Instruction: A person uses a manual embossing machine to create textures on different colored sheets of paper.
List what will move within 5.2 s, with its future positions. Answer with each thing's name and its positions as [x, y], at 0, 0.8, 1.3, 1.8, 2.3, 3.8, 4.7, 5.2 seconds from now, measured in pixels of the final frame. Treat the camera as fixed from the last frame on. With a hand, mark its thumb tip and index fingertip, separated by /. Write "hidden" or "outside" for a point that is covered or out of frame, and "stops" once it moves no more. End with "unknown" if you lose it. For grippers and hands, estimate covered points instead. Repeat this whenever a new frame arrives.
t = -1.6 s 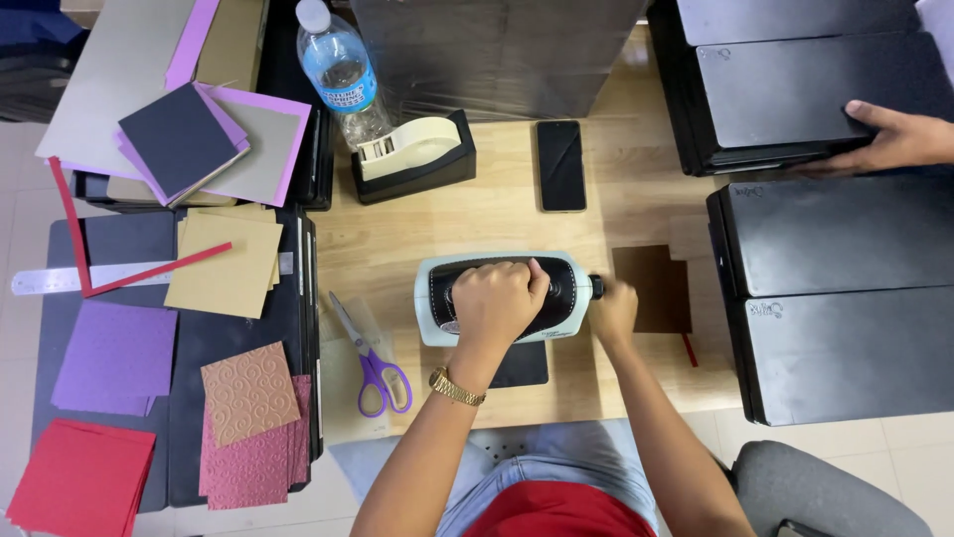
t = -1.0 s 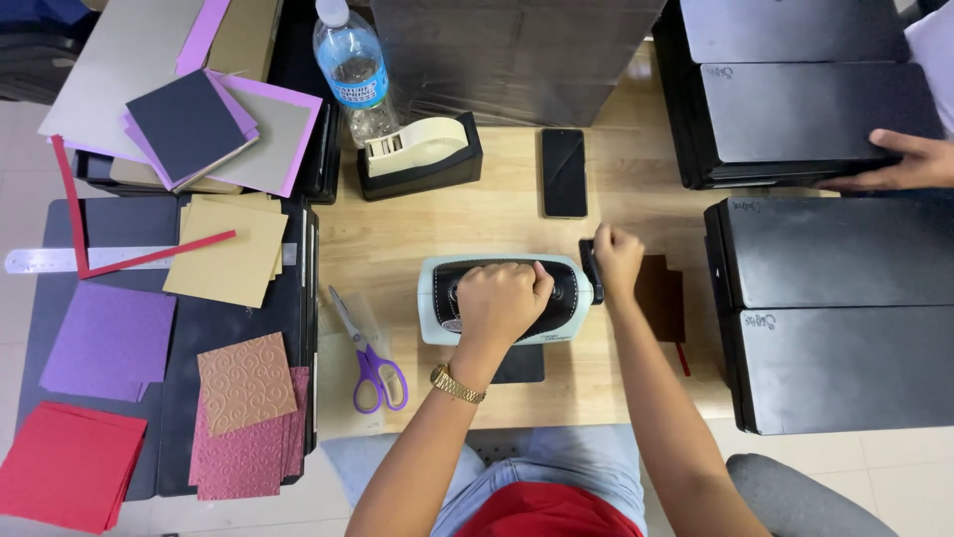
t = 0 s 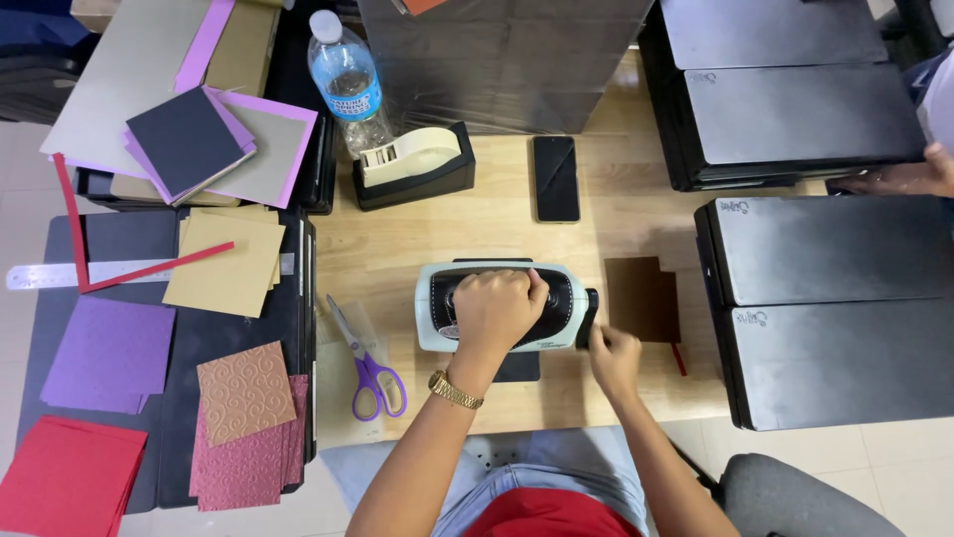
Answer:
black cutting plate: [510, 358] [493, 262] [491, 258] [495, 254] [493, 253] [491, 250] [494, 244] [492, 239]
right hand: [596, 330]/[592, 348] [603, 336]/[596, 353] [588, 240]/[589, 266] [642, 261]/[636, 301] [604, 338]/[607, 367] [591, 312]/[589, 333] [616, 339]/[624, 370] [633, 243]/[625, 280]

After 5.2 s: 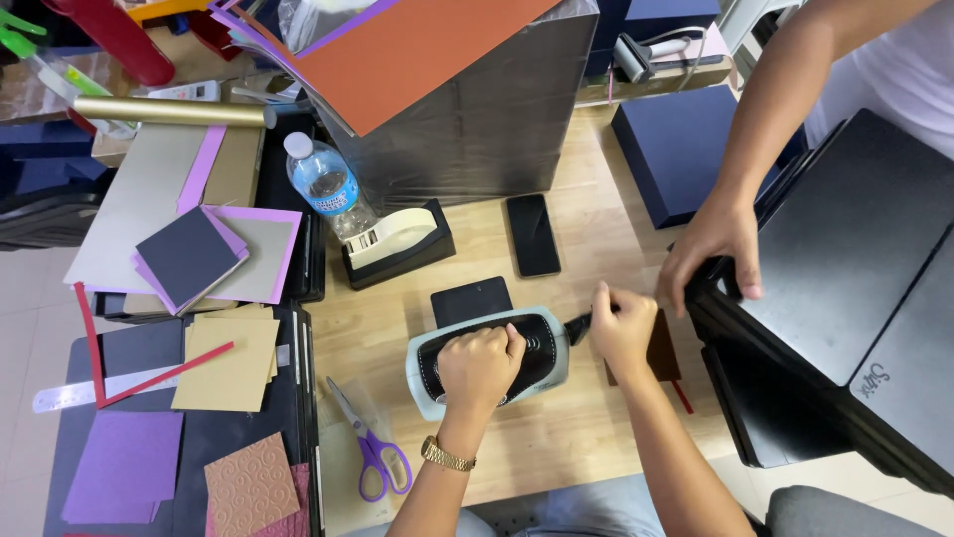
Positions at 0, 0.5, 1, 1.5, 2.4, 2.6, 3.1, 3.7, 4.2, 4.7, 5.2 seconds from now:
mint and black embossing machine: [487, 361] [495, 373] [498, 379] stops
black cutting plate: [471, 303] [489, 310] [491, 317] [491, 313] [491, 314] [493, 310] [491, 310] [492, 305] [497, 304] [495, 305] [489, 308]
left hand: [505, 330]/[499, 356] [513, 344]/[507, 370] [519, 352]/[513, 377] stops
right hand: [604, 289]/[602, 325] [576, 333]/[581, 354] [619, 296]/[616, 334] [624, 406]/[626, 446] [637, 363]/[635, 405] [601, 288]/[601, 321] [639, 378]/[638, 420] [627, 411]/[624, 447] [601, 385]/[598, 411] [593, 293]/[596, 322] [637, 372]/[626, 406]

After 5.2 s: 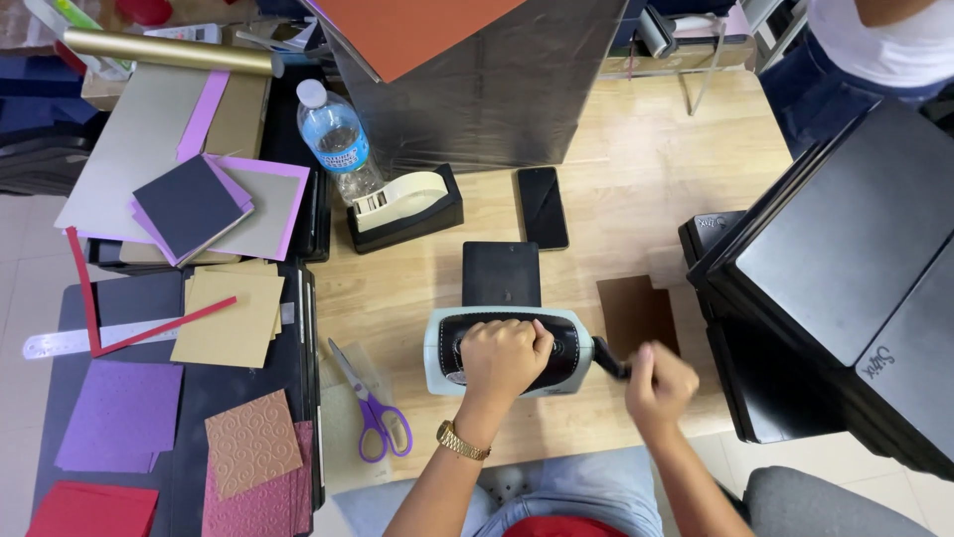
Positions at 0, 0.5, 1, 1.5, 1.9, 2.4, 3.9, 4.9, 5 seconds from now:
mint and black embossing machine: [508, 352] [511, 350] [509, 349] [492, 326] [460, 286] stops
black cutting plate: [501, 276] [496, 277] [490, 264] [620, 255] [574, 470] [508, 460] [577, 438] [567, 466] [567, 466]
left hand: [533, 322]/[526, 349] [534, 322]/[527, 345] [535, 321]/[527, 346] [519, 292]/[509, 311] [481, 234]/[468, 260] [494, 440]/[454, 405] [513, 476]/[484, 403] [526, 459]/[491, 400] [521, 459]/[489, 402]
right hand: [647, 346]/[633, 379] [580, 310]/[584, 329] [522, 279]/[521, 270] [641, 266]/[647, 249] [575, 414]/[568, 391] [521, 398]/[530, 370] [576, 403]/[586, 373] [539, 409]/[534, 375] [539, 409]/[534, 375]

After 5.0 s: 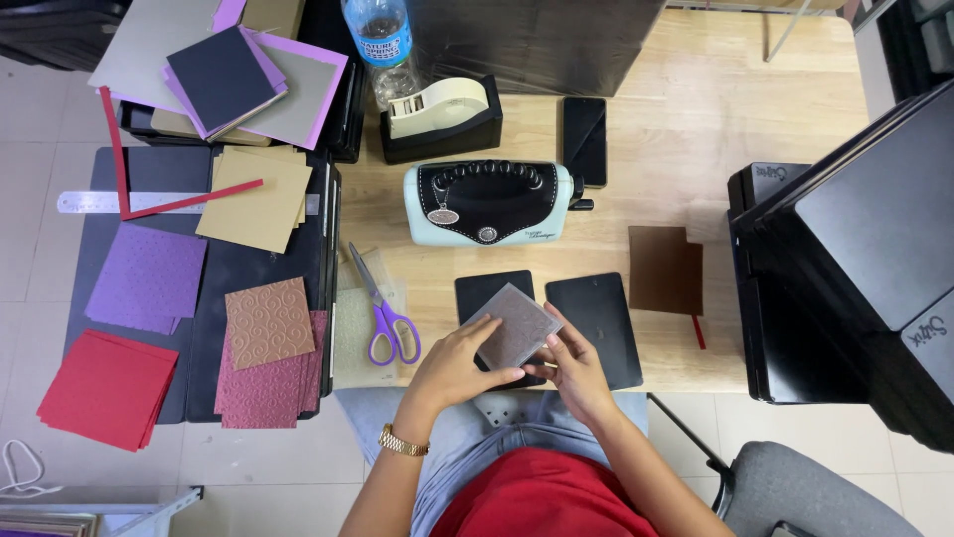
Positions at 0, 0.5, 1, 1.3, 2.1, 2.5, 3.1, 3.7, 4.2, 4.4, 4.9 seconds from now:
translucent embossing folder: [511, 328] [524, 333] [492, 322] [481, 321] [511, 350] [501, 344] [501, 344] [501, 344] [497, 343] [500, 344] [510, 329]
brown embossed paper sheet: [513, 328] [529, 334] [554, 336] [544, 335] [610, 291] [577, 294] [260, 340] [251, 341] stops
plain brown paper sheet: [666, 274] [666, 274] [666, 274] [666, 274] [666, 274] [666, 274] [658, 275] [665, 272] [677, 272] [650, 286] [628, 313]
left hand: [524, 374]/[499, 320] [484, 324]/[484, 308] [366, 319]/[419, 308] [482, 335]/[490, 325] [461, 327]/[491, 290] [480, 309]/[482, 284] [222, 346]/[201, 336] [255, 380]/[267, 366] [502, 416]/[495, 328] [494, 400]/[503, 315] [527, 350]/[501, 301]
right hand: [547, 337]/[547, 305] [559, 336]/[569, 311] [571, 333]/[591, 297] [564, 333]/[588, 299] [646, 315]/[644, 303] [606, 324]/[606, 298] [648, 288]/[675, 270] [636, 296]/[700, 246] [695, 278]/[712, 255] [681, 292]/[692, 272] [666, 327]/[667, 316]

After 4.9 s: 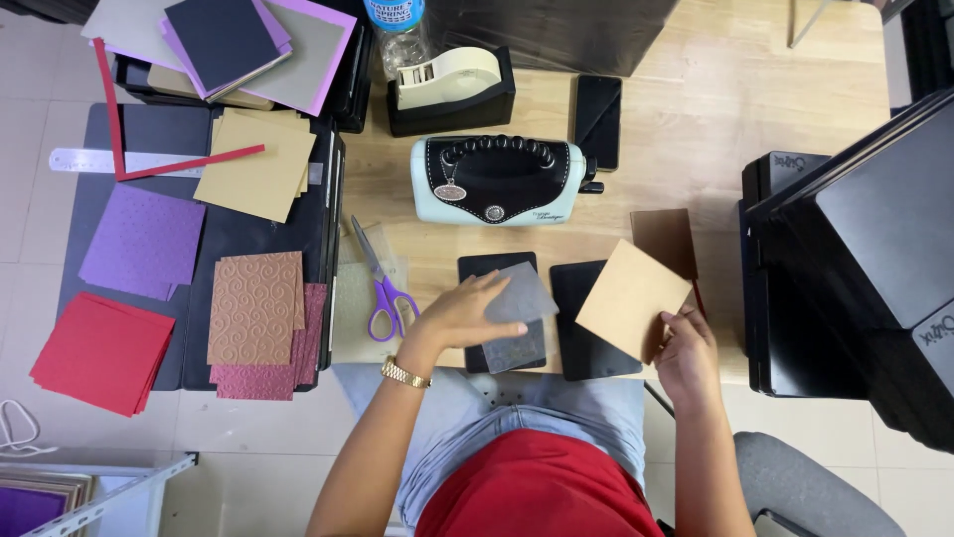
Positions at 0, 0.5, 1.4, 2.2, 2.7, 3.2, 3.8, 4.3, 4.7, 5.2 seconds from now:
translucent embossing folder: [516, 310] [517, 274] [502, 338] stops
plain brown paper sheet: [634, 300] [525, 312] [516, 292] [309, 343] [391, 287] [429, 290] [438, 288] [448, 290] [460, 304] [442, 315]
purple-handled scissors: [385, 289] [385, 289] [385, 289] [439, 317] [538, 377] [545, 381] [548, 377] [544, 375] [543, 362] [517, 348]
left hand: [533, 331]/[507, 282] [517, 279]/[509, 263] [499, 314]/[462, 279] [320, 369]/[247, 330] [406, 325]/[313, 272] [434, 329]/[357, 271] [439, 326]/[364, 269] [447, 326]/[372, 266] [457, 335]/[393, 274] [440, 340]/[384, 286]
right hand: [671, 315]/[672, 304] [543, 324]/[551, 321] [550, 322]/[556, 309] [450, 341]/[443, 292] [552, 458]/[528, 378] [543, 442]/[526, 383] [544, 438]/[529, 382] [540, 431]/[523, 382] [538, 418]/[525, 379] [511, 400]/[517, 397]

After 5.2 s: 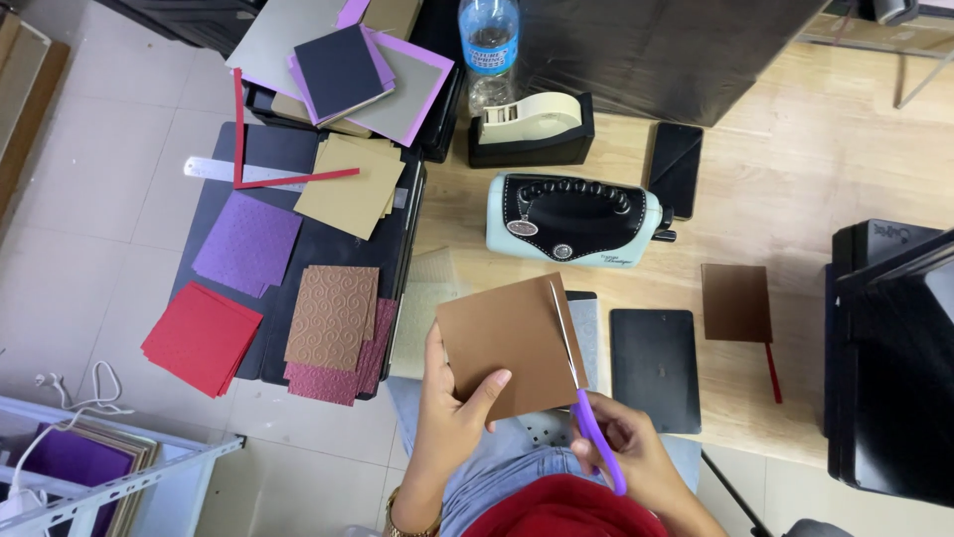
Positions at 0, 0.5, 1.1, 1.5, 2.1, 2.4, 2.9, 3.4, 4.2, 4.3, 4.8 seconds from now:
translucent embossing folder: [581, 346] [581, 346] [581, 346] [581, 346] [566, 353] [585, 348] [586, 342] [591, 338] [530, 379] [533, 378] [530, 369]
plain brown paper sheet: [510, 348] [455, 340] [267, 373] [395, 356] [666, 372] [663, 369] [622, 373] [631, 365] [611, 379] [607, 376] [597, 375]
purple-handled scissors: [580, 391] [521, 358] [445, 346] [468, 344] [430, 340] stops
left hand: [505, 372]/[455, 311] [455, 358]/[411, 316] [272, 406]/[197, 390] [393, 383]/[327, 357] [564, 411]/[583, 319] [586, 405]/[579, 311] [601, 336]/[580, 302] [528, 314]/[569, 311] [527, 339]/[579, 350] stops
right hand: [567, 442]/[572, 439] [513, 400]/[519, 400] [452, 374]/[447, 349] [469, 338]/[459, 333] [685, 403]/[691, 377] [691, 393]/[704, 378] [649, 391]/[665, 371] [665, 370]/[679, 368] [648, 372]/[670, 339] [639, 369]/[661, 335] [587, 419]/[589, 352]

